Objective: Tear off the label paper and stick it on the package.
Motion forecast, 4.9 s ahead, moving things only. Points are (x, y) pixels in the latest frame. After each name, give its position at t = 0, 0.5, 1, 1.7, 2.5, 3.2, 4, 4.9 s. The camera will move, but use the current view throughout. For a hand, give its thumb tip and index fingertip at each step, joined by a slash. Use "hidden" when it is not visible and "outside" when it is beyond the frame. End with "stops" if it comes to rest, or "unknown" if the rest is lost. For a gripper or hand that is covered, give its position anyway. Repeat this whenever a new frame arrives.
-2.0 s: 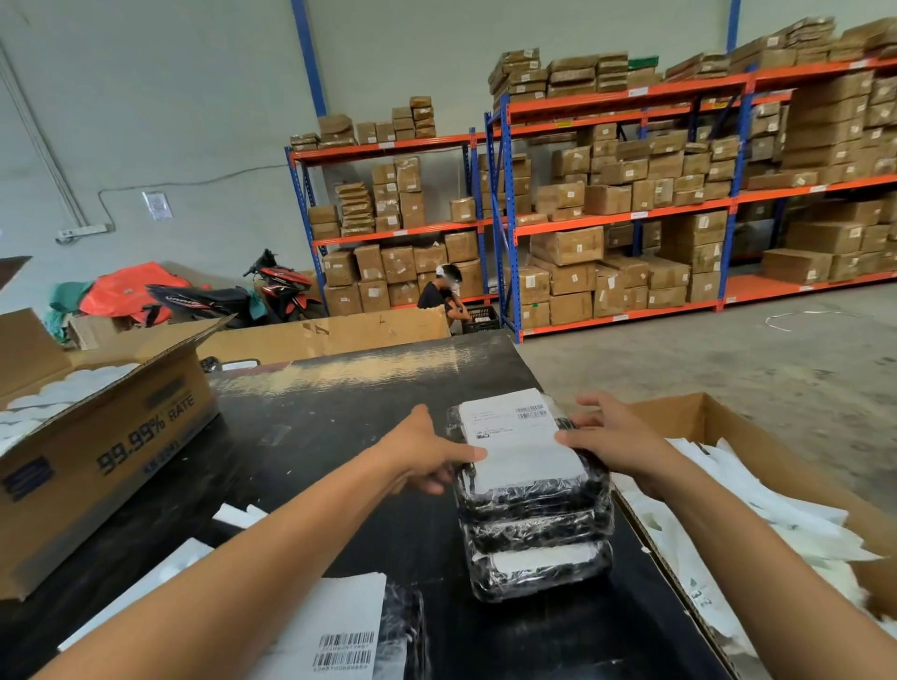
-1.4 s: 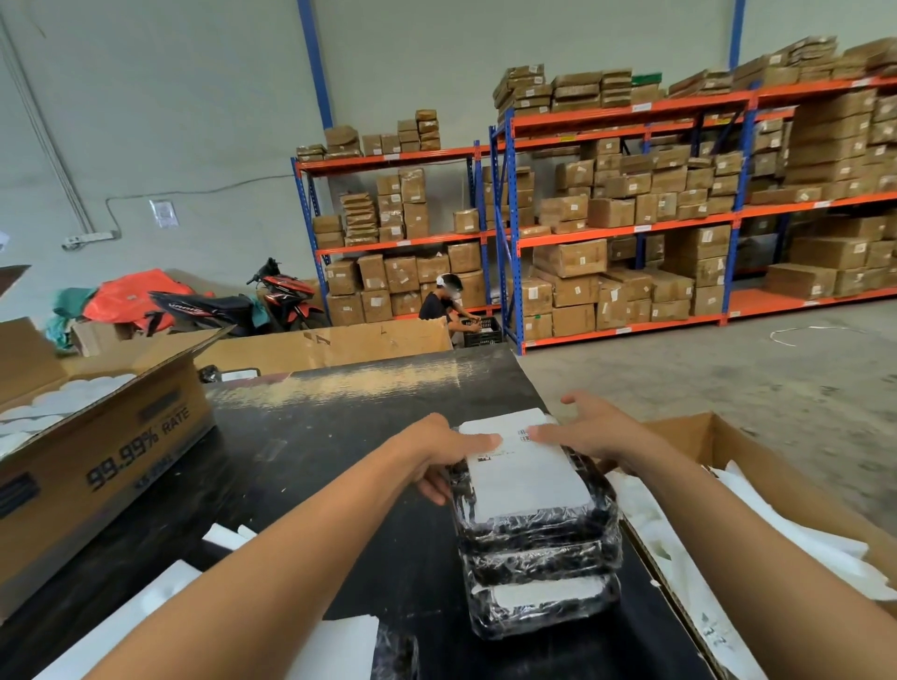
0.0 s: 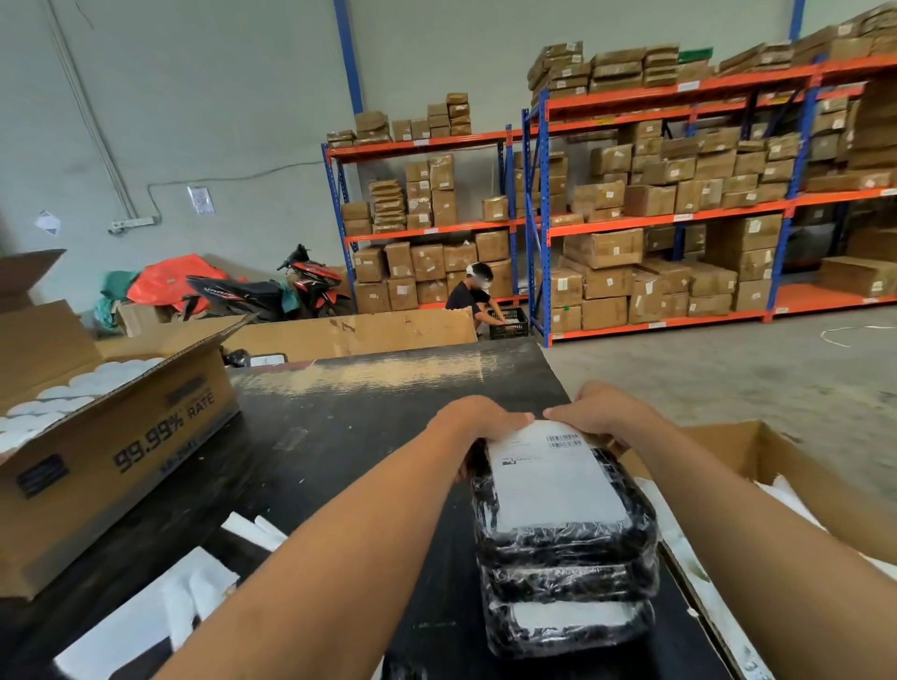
black plastic-wrapped package: (561, 496) (561, 496) (546, 489) outside outside hidden hidden hidden
left hand: (532, 412)/(483, 433) (527, 470)/(474, 441) (526, 485)/(453, 439) outside/(527, 555) outside outside outside outside
right hand: (544, 411)/(574, 421) (565, 444)/(589, 421) (553, 473)/(593, 430) outside/(714, 555) outside outside/(214, 634) outside outside

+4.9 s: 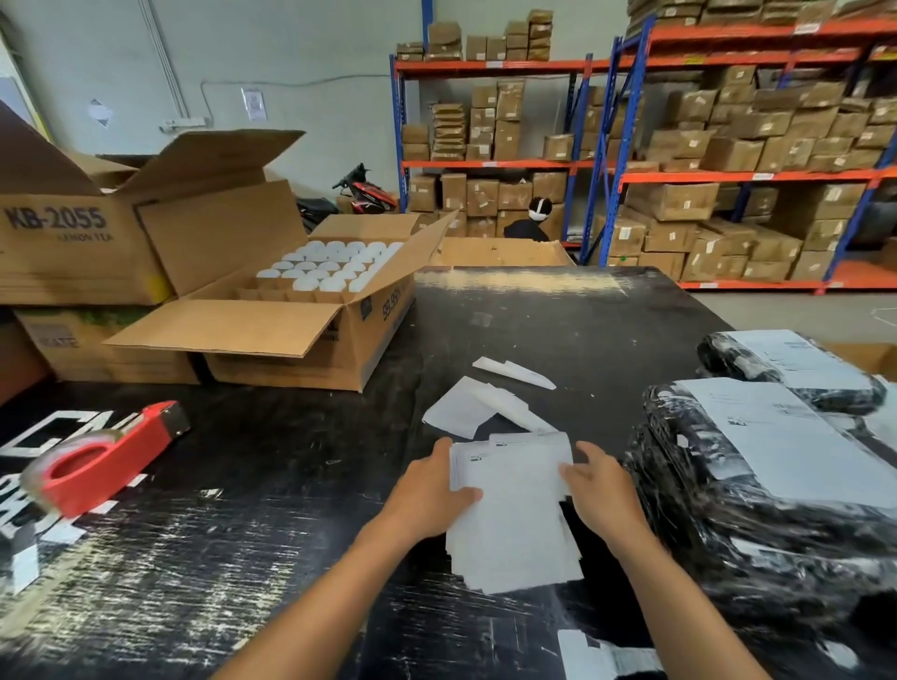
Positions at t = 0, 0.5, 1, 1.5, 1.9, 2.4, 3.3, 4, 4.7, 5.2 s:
white barcode shipping label: (512, 502) (533, 414) (530, 340) (558, 316) (554, 326) (603, 358) (634, 389) (619, 356) (500, 294) (467, 318)
white label backing paper: hidden hidden hidden hidden hidden hidden hidden hidden (604, 303) (693, 294)
left hand: (477, 487)/(454, 446) (504, 374)/(456, 347) (507, 300)/(483, 274) (547, 282)/(535, 214) (550, 285)/(541, 218) (616, 273)/(600, 212) (612, 282)/(602, 232) (586, 273)/(567, 235) (425, 276)/(386, 256) (397, 285)/(356, 262)
right hand: (564, 463)/(571, 441) (563, 403)/(570, 378) (579, 377)/(588, 346) (646, 292)/(659, 252) (637, 312)/(647, 261) (619, 278)/(662, 234) (617, 287)/(663, 253) (628, 281)/(656, 259) (647, 301)/(698, 264) (715, 280)/(781, 233)

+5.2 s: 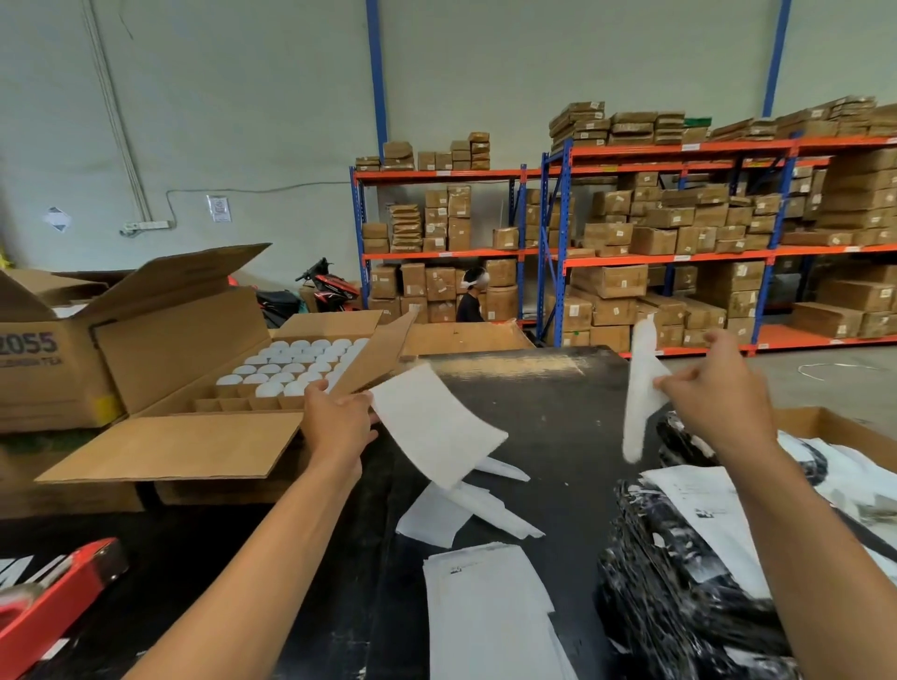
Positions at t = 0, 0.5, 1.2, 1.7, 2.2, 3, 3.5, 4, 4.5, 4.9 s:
white barcode shipping label: (436, 423) (390, 480) (540, 391) (752, 357) (797, 358) (736, 418) (734, 423) (732, 428) (728, 433) (733, 437)
white label backing paper: (642, 388) (507, 476) hidden hidden hidden hidden hidden hidden hidden hidden
left hand: (365, 395)/(323, 374) (360, 420)/(327, 395) (510, 327)/(479, 319) (733, 290)/(678, 293) (783, 354)/(717, 329) (718, 420)/(675, 378) (712, 425)/(673, 382) (713, 432)/(673, 387) (723, 438)/(682, 391) (727, 429)/(663, 388)
right hand: (658, 375)/(703, 332) (510, 449)/(504, 419) (525, 364)/(541, 316) (777, 324)/(781, 286) (841, 338)/(847, 311) (763, 404)/(762, 380) (760, 411)/(759, 387) (754, 413)/(753, 389) (752, 421)/(748, 391) (758, 420)/(762, 397)

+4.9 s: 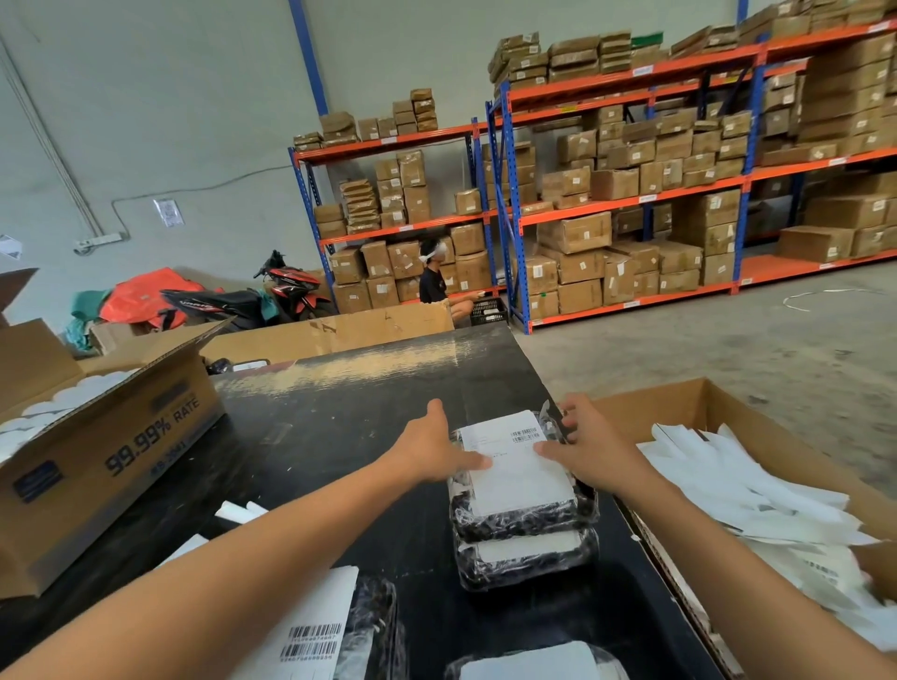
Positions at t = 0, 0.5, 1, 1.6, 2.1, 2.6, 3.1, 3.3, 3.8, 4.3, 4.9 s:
left hand: (489, 459)/(438, 404) (502, 498)/(455, 425) (501, 465)/(455, 448) (485, 455)/(458, 474) (488, 422)/(466, 462) (485, 451)/(455, 462) (490, 476)/(454, 443) (489, 470)/(447, 433) (487, 488)/(469, 457) (500, 510)/(460, 422) (502, 483)/(465, 450)
right hand: (532, 442)/(553, 405) (543, 488)/(549, 432) (518, 452)/(544, 405) (532, 432)/(551, 410) (535, 418)/(553, 417) (521, 412)/(543, 419) (516, 443)/(541, 398) (523, 453)/(542, 403) (546, 462)/(558, 424) (541, 485)/(554, 435) (514, 455)/(527, 423)

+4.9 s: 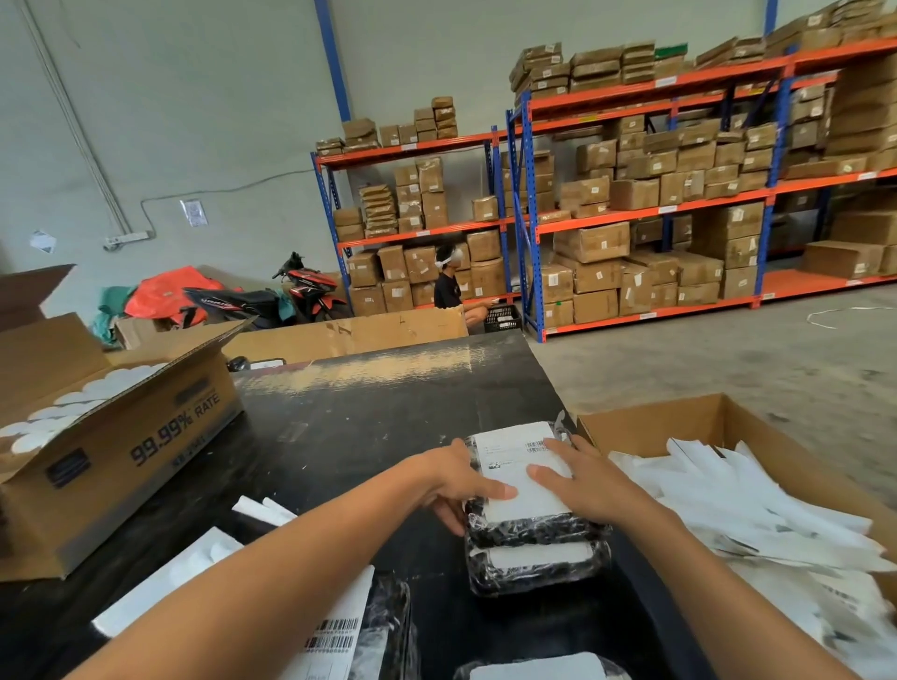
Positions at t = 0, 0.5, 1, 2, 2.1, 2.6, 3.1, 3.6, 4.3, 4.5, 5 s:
black plastic-wrapped package: (530, 484) (532, 486) (524, 469) (587, 627) (584, 660) outside (641, 644) stops
white barcode shipping label: (523, 472) (525, 474) (522, 459) (591, 610) (588, 642) (584, 678) (635, 641) stops
left hand: (514, 489)/(478, 455) (515, 478)/(492, 487) (510, 469)/(477, 423) outside/(491, 574) outside/(496, 647) outside/(540, 657) outside outside outside/(92, 640) (50, 649)/(79, 595) outside/(34, 489)
right hand: (527, 463)/(541, 431) (520, 443)/(543, 417) (536, 455)/(564, 408) outside/(649, 604) outside/(646, 634) outside/(627, 649) outside/(2, 603) outside/(124, 661) (149, 666)/(162, 636) (90, 637)/(95, 610) (24, 627)/(32, 587)

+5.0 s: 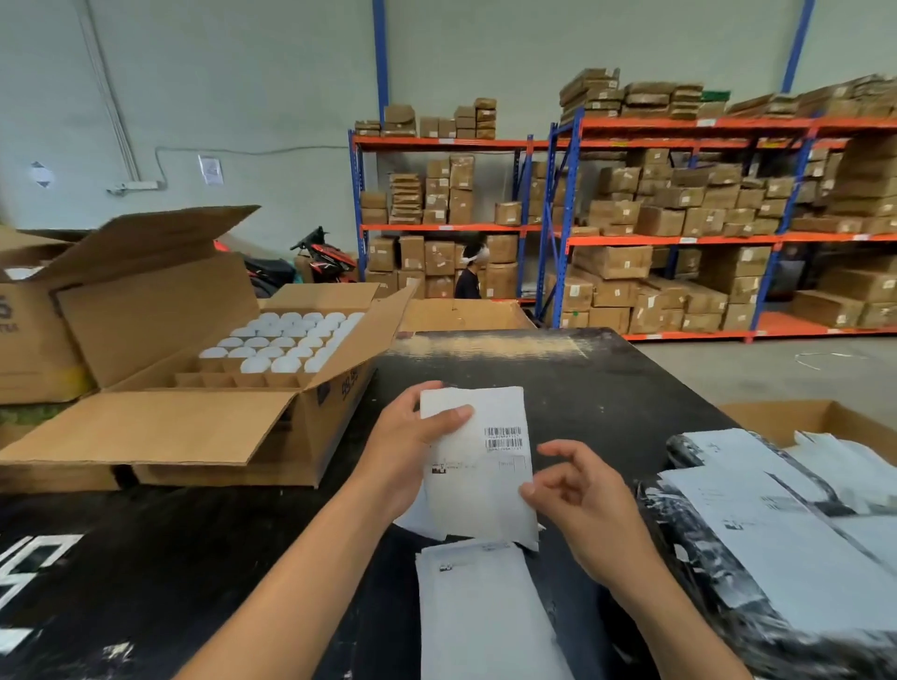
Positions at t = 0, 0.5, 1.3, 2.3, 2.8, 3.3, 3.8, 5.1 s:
white barcode shipping label: (479, 465) (487, 452) (505, 468) (566, 501) (565, 510) (580, 535) (587, 533) (553, 501)
left hand: (471, 414)/(452, 388) (497, 426)/(486, 373) (511, 430)/(483, 369) (566, 429)/(543, 359) (569, 435)/(549, 363) (570, 438)/(560, 362) (544, 430)/(530, 365) (521, 420)/(488, 375)
right hand: (521, 484)/(532, 454) (549, 409)/(556, 383) (566, 436)/(578, 399) (569, 423)/(594, 391) (569, 431)/(596, 391) (568, 439)/(600, 407) (570, 441)/(596, 405) (526, 429)/(550, 395)

